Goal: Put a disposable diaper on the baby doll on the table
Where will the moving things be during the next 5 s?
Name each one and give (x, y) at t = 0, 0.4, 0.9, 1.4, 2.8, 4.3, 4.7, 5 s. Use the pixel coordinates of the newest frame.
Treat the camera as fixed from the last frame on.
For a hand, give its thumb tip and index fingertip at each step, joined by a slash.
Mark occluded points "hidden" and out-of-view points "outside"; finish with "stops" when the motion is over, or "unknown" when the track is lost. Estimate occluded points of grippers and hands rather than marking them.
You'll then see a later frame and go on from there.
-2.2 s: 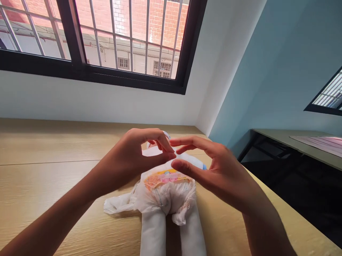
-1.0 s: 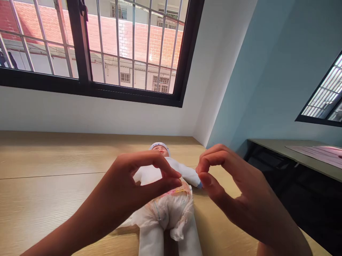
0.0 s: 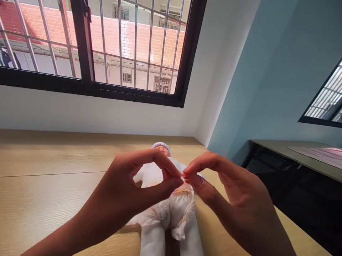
thin white thread: (183, 178) (185, 191) (171, 159) (166, 152) (173, 175) (165, 178) stops
left hand: (178, 177)/(174, 183) (183, 189)/(173, 198) (175, 152)/(167, 155) (165, 142)/(157, 146) (152, 174)/(146, 177) (148, 187)/(142, 191) (148, 192)/(142, 196) (148, 183)/(142, 187)
right hand: (189, 178)/(189, 181) (188, 193)/(192, 200) (177, 169)/(171, 170) (170, 166)/(169, 170) (199, 174)/(203, 178) (181, 174)/(184, 178) (176, 181)/(179, 185) (178, 173)/(182, 177)

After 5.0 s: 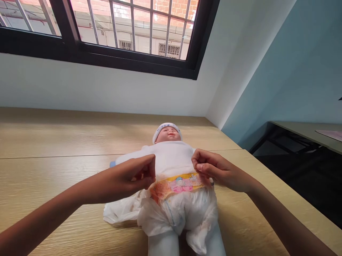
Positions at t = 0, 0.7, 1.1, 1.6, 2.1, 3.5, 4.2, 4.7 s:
thin white thread: (175, 171) (172, 158) (173, 157) (174, 158) (176, 166) (172, 160) (172, 148) (173, 161)
left hand: (154, 179)/(146, 183) (156, 158)/(149, 161) (157, 159)/(150, 161) (158, 161)/(149, 163) (161, 172)/(151, 172) (149, 162)/(142, 166) (146, 150)/(142, 153) (152, 164)/(144, 166)
right hand: (194, 165)/(199, 170) (191, 159)/(193, 161) (192, 154)/(194, 157) (197, 159)/(201, 162) (200, 167)/(204, 169) (199, 158)/(202, 161) (201, 147)/(203, 151) (201, 160)/(203, 163)

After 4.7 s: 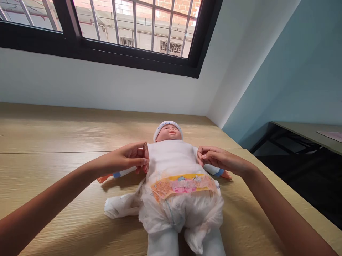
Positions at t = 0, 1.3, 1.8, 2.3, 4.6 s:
left hand: (153, 161)/(145, 163) (150, 154)/(143, 156) unknown
right hand: (202, 158)/(204, 161) (205, 152)/(207, 156) unknown

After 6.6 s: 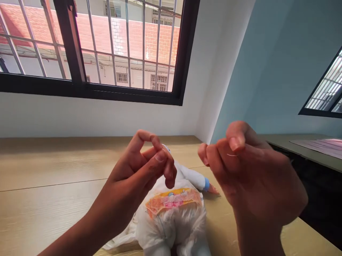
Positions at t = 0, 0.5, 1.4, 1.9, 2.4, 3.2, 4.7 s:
thin white thread: (198, 151) (223, 217) (170, 199) (165, 207) (169, 205) (176, 191) (181, 205)
left hand: (167, 151)/(160, 157) (184, 208)/(174, 215) (172, 190)/(148, 203) (174, 188)/(156, 208) (178, 193)/(156, 203) (166, 186)/(149, 192) (186, 219)/(165, 219)

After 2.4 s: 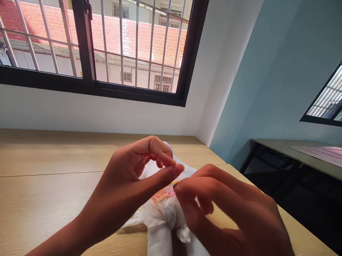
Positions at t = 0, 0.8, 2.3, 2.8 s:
thin white thread: (178, 177) (183, 169) (188, 178) (186, 178)
left hand: (185, 169)/(169, 175) (176, 165)/(163, 168) (191, 189)/(176, 185) (178, 180)/(176, 187)
right hand: (184, 196)/(183, 215) (196, 182)/(189, 189) (197, 186)/(192, 198) (200, 182)/(194, 189)

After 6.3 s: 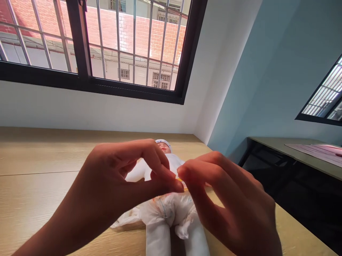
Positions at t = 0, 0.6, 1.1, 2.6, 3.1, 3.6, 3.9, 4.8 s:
thin white thread: (178, 177) (169, 164) (171, 165) (179, 164) (180, 175) (172, 170) (173, 168) (174, 177)
left hand: (179, 179)/(166, 188) (174, 151)/(157, 161) (170, 158)/(156, 168) (165, 159)/(164, 172) (172, 170)/(171, 180) (176, 157)/(162, 169) (167, 161)/(160, 171) (175, 181)/(164, 194)
right hand: (189, 174)/(183, 183) (175, 180)/(169, 182) (186, 179)/(171, 181) (193, 170)/(190, 170) unknown

